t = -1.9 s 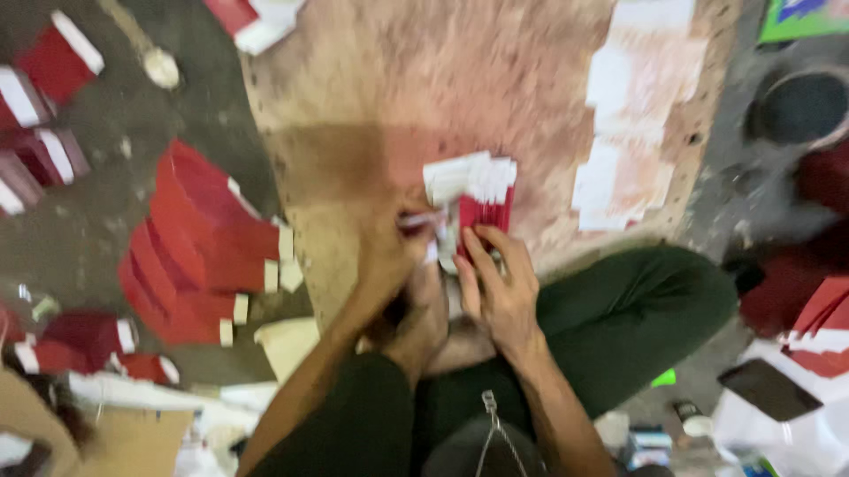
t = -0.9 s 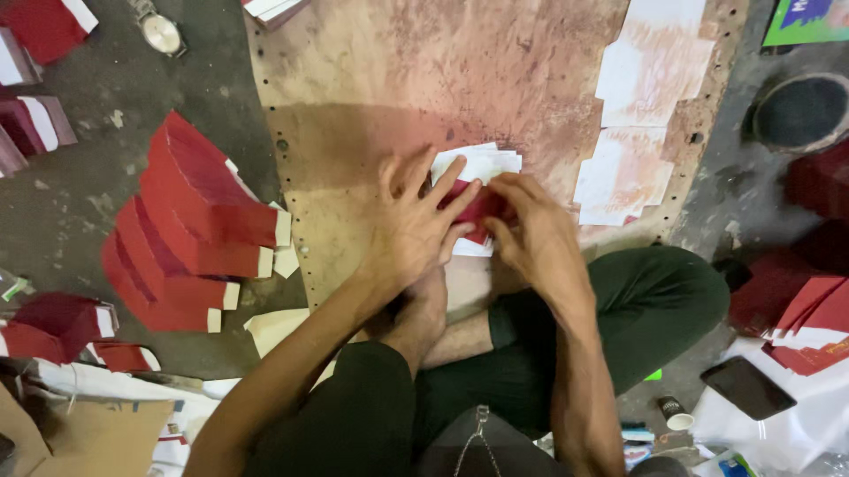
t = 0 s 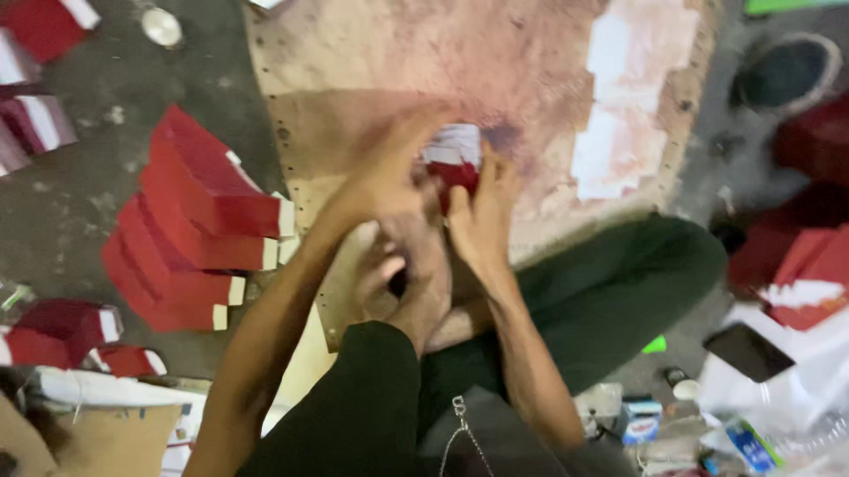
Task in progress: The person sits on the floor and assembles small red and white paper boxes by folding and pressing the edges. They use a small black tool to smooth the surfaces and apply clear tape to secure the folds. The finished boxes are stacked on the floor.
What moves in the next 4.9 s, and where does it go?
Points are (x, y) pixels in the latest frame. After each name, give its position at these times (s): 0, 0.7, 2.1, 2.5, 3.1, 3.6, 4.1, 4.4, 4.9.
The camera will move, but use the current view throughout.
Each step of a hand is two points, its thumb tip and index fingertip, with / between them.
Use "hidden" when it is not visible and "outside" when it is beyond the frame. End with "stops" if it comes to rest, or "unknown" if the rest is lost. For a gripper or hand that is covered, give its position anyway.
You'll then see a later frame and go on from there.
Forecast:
stack of red and white paper box blanks: (454, 162) (487, 143) (476, 159) (499, 104) (436, 192) (454, 114) (445, 107) (455, 128) (467, 161)
left hand: (445, 194)/(452, 122) (454, 162)/(436, 132) (475, 201)/(480, 109) (455, 187)/(474, 97) (445, 188)/(441, 156) (431, 161)/(420, 86) (437, 168)/(416, 80) (410, 143)/(422, 89) (452, 160)/(443, 119)
right hand: (467, 203)/(494, 162) (480, 160)/(525, 100) (545, 211)/(528, 108) (436, 241)/(470, 152) (490, 154)/(505, 115) (449, 157)/(539, 100) (449, 159)/(501, 100) (441, 180)/(435, 135) (460, 178)/(542, 91)

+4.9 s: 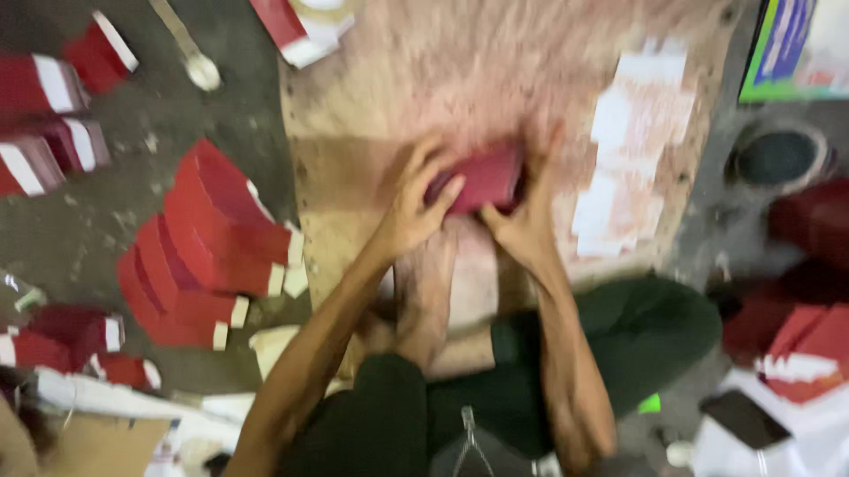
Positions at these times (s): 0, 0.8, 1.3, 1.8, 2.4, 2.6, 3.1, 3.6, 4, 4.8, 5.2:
stack of red and white paper box blanks: (478, 180) (458, 166) (461, 192) (449, 195) (461, 185) (466, 184) (454, 171) (476, 181) (460, 190) (453, 183) (473, 107)
left hand: (464, 180)/(456, 143) (445, 171)/(437, 140) (441, 165)/(444, 151) (430, 176)/(436, 166) (450, 197)/(446, 172) (444, 197)/(447, 173) (448, 180)/(450, 139) (454, 187)/(454, 155) (451, 188)/(457, 161) (457, 188)/(464, 162) (424, 145)/(440, 102)
right hand: (471, 195)/(548, 117) (465, 197)/(532, 149) (472, 191)/(519, 146) (448, 222)/(460, 172) (469, 208)/(480, 160) (476, 207)/(493, 156) (475, 197)/(499, 148) (484, 169)/(504, 133) (475, 180)/(485, 154) (482, 183)/(470, 157) (489, 143)/(524, 91)

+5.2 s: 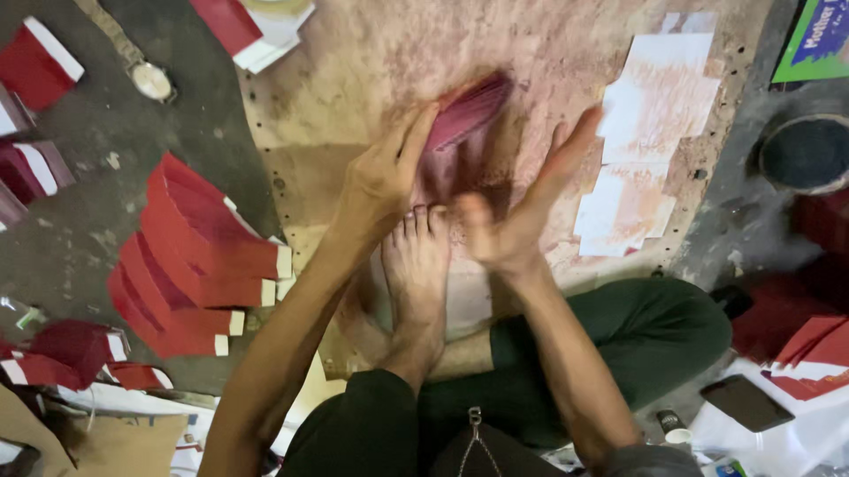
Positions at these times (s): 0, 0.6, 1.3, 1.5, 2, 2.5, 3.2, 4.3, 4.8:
stack of red and white paper box blanks: (464, 113) (467, 108) (508, 119) (514, 116) (521, 105) (529, 103) (516, 120) (528, 110) (500, 110)
round black smoothing tool with wooden handle: (805, 152) (805, 152) (805, 152) (805, 152) (805, 152) (805, 152) outside (633, 154) (556, 99)
left hand: (410, 155)/(426, 109) (403, 162)/(427, 118) (498, 124)/(501, 107) (510, 114)/(506, 83) (490, 136)/(522, 94) (496, 134)/(518, 99) (498, 142)/(504, 105) (505, 148)/(483, 63) (502, 155)/(486, 79)
right hand: (482, 159)/(521, 102) (521, 91)/(565, 21) (477, 149)/(556, 91) (479, 157)/(555, 93) (520, 116)/(620, 76) (523, 120)/(638, 63) (847, 93)/outside (607, 140)/(647, 80) (544, 120)/(595, 69)

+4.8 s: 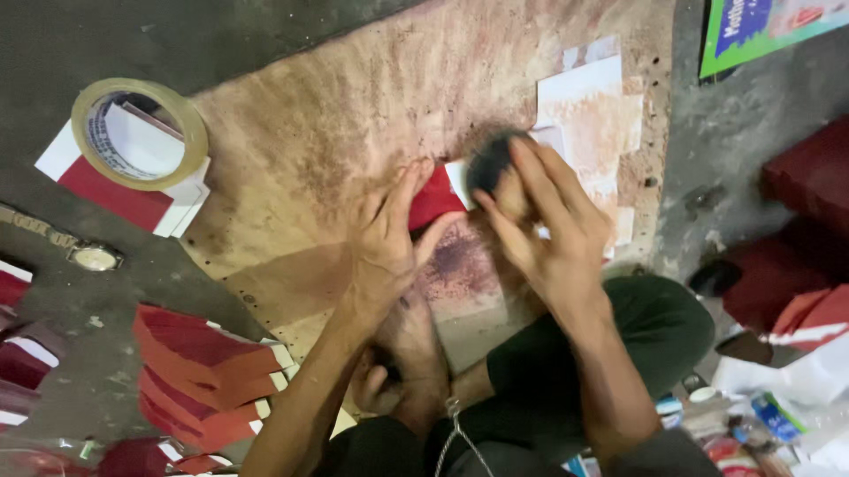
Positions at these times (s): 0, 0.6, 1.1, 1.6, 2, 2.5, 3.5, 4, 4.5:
stack of red and white paper box blanks: (448, 188) (452, 191) (446, 203) (479, 203) (469, 196) (469, 198) (460, 200) (465, 205) (474, 213)
round black smoothing tool with wooden handle: (501, 172) (583, 215) (478, 156) (563, 200) (605, 145) (505, 239) (549, 158) (538, 249) (774, 129)
left hand: (465, 225)/(423, 168) (447, 213)/(414, 164) (451, 227)/(421, 169) (471, 218)/(432, 162) (456, 229)/(426, 180) (457, 228)/(426, 175) (453, 219)/(450, 177) (459, 225)/(429, 184) (433, 226)/(429, 197)
right hand: (492, 202)/(530, 150) (546, 212)/(559, 162) (469, 195)/(502, 152) (538, 199)/(567, 163) (572, 202)/(573, 159) (494, 225)/(526, 184) (515, 155)/(570, 98) (502, 234)/(552, 205) (679, 203)/(807, 150)

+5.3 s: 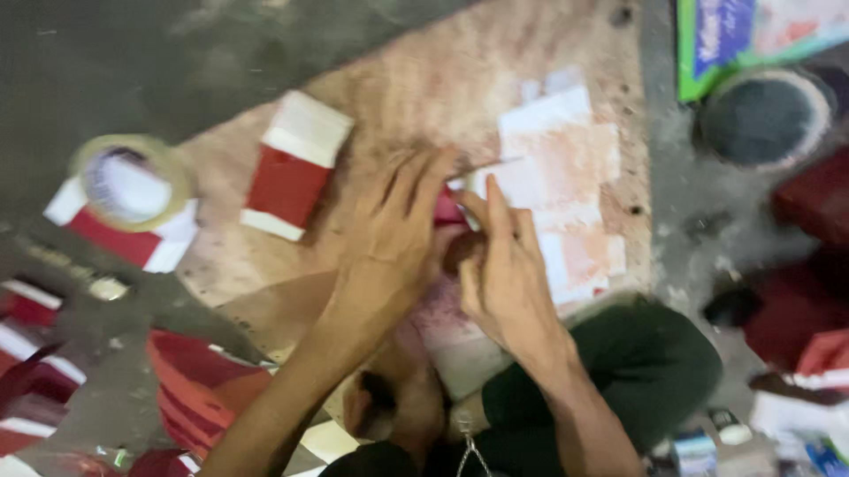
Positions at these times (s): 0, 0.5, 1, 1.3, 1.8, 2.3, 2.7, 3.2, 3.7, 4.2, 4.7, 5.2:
stack of red and white paper box blanks: (462, 196) (483, 190) (462, 244) (400, 335) (419, 315) (406, 293) (410, 316) (415, 301) (410, 301) (404, 295) (413, 308) (403, 297)
left hand: (428, 212)/(445, 143) (435, 225)/(445, 184) (441, 267)/(428, 244) (411, 331)/(395, 292) (399, 323)/(395, 289) (375, 320)/(388, 293) (408, 347)/(395, 308) (418, 346)/(399, 307) (424, 353)/(395, 303) (424, 348)/(395, 300) stops
right hand: (472, 243)/(496, 165) (593, 226)/(627, 188) (488, 295)/(496, 266) (437, 330)/(453, 324) (425, 308)/(438, 298) (493, 323)/(497, 307) (439, 266)/(441, 233) (447, 269)/(456, 239) (441, 268)/(449, 242) (433, 273)/(436, 249) (434, 269)/(446, 253) (431, 271)/(437, 252)

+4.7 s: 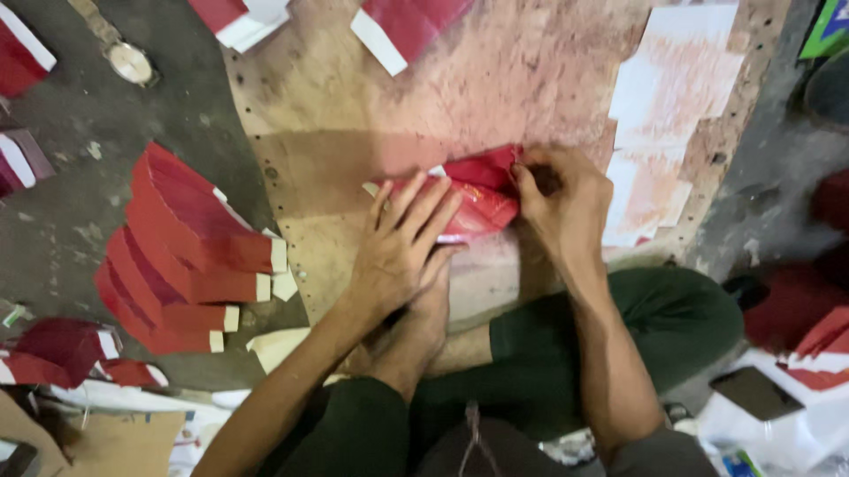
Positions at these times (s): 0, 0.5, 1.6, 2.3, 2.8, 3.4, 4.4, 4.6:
stack of red and white paper box blanks: (467, 196) (459, 182) (458, 178) (451, 175) (457, 180) (447, 180) (454, 178) (447, 179)
left hand: (458, 240)/(452, 181) (461, 238)/(451, 178) (462, 233)/(454, 177) (461, 235)/(448, 177) (461, 237)/(448, 176) (457, 235)/(447, 177) (444, 230)/(445, 176) (440, 227)/(440, 176)
right hand: (505, 158)/(522, 146) (500, 161)/(514, 142) (490, 159)/(510, 135) (479, 166)/(500, 136) (487, 160)/(505, 136) (479, 161)/(496, 138) (485, 164)/(499, 136) (471, 169)/(488, 140)

